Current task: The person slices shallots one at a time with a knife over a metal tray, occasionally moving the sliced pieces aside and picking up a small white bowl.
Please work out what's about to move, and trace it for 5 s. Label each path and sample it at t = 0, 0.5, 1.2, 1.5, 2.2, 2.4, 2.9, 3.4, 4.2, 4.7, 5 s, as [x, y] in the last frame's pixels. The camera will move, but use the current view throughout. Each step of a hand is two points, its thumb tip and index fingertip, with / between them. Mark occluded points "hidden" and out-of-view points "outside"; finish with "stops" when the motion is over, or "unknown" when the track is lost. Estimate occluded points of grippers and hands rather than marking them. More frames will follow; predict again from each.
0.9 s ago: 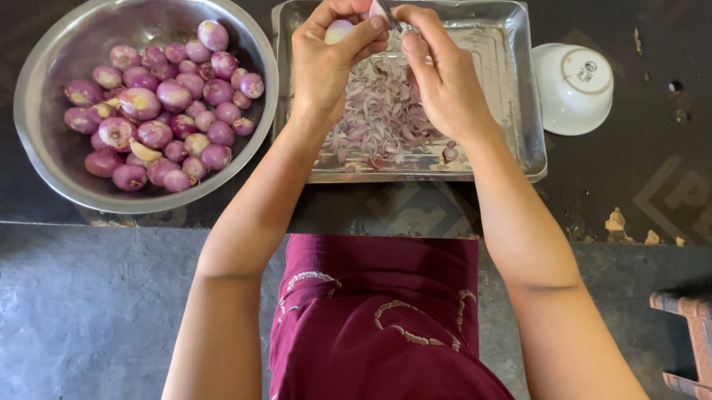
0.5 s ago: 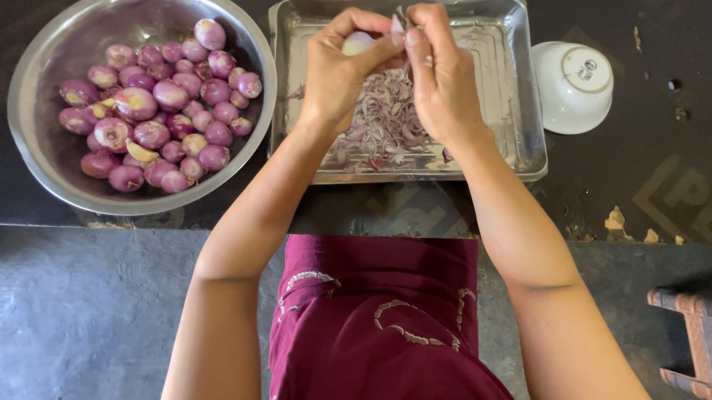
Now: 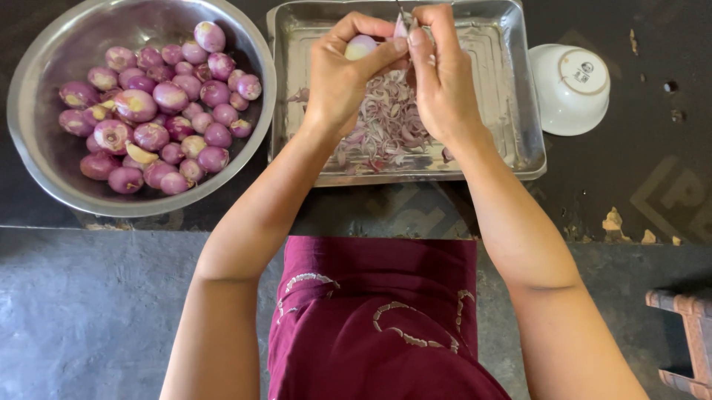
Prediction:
small knife: [404, 20] [391, 23] [405, 24] [403, 26] [402, 30] [399, 36] [398, 36] [397, 34] [427, 45] [387, 42] [423, 26]
whole peeled shallot: [360, 48] [343, 36] [360, 48] [359, 47] [356, 44] [346, 39] [348, 41] [344, 36] [348, 37] [381, 49] [398, 34]
cut shallot piece: [399, 28] [380, 19] [400, 30] [399, 31] [396, 32] [387, 20] [388, 26] hidden hidden hidden hidden
left hand: [400, 43]/[393, 33] [378, 25]/[373, 21] [398, 43]/[392, 38] [396, 44]/[391, 39] [391, 39]/[388, 35] [382, 31]/[376, 31] [384, 33]/[378, 34] [381, 28]/[375, 29] [362, 42]/[357, 25] [362, 10]/outside [394, 47]/[398, 24]
right hand: [413, 38]/[411, 30] [406, 35]/[403, 13] [410, 35]/[404, 25] [414, 36]/[407, 30] [413, 30]/[405, 31] [407, 38]/[394, 27] [409, 35]/[392, 25] [408, 34]/[395, 26] [424, 27]/[423, 7] [371, 68]/[387, 32] [397, 46]/[403, 27]

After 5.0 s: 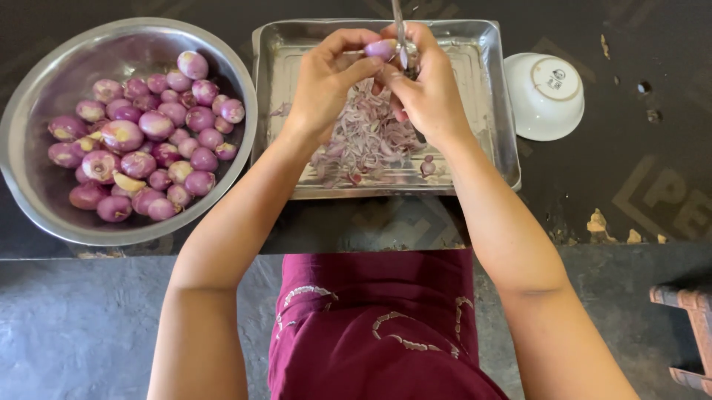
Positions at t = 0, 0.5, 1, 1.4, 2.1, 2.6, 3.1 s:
small knife: [402, 42] [365, 34] [384, 46] [391, 51] [392, 54] [387, 59] [387, 63]
whole peeled shallot: [379, 50] [353, 35] [378, 71] [379, 70] [377, 67] [374, 63] [368, 64]
left hand: [376, 62]/[378, 41] [359, 45]/[353, 29] [387, 85]/[378, 70] [388, 81]/[378, 70] [387, 79]/[373, 65] [385, 74]/[368, 63] [378, 73]/[365, 66]
right hand: [378, 62]/[384, 44] [384, 58]/[373, 32] [394, 59]/[391, 59] [396, 61]/[391, 61] [397, 63]/[395, 61] [396, 66]/[391, 57] [394, 68]/[389, 64]

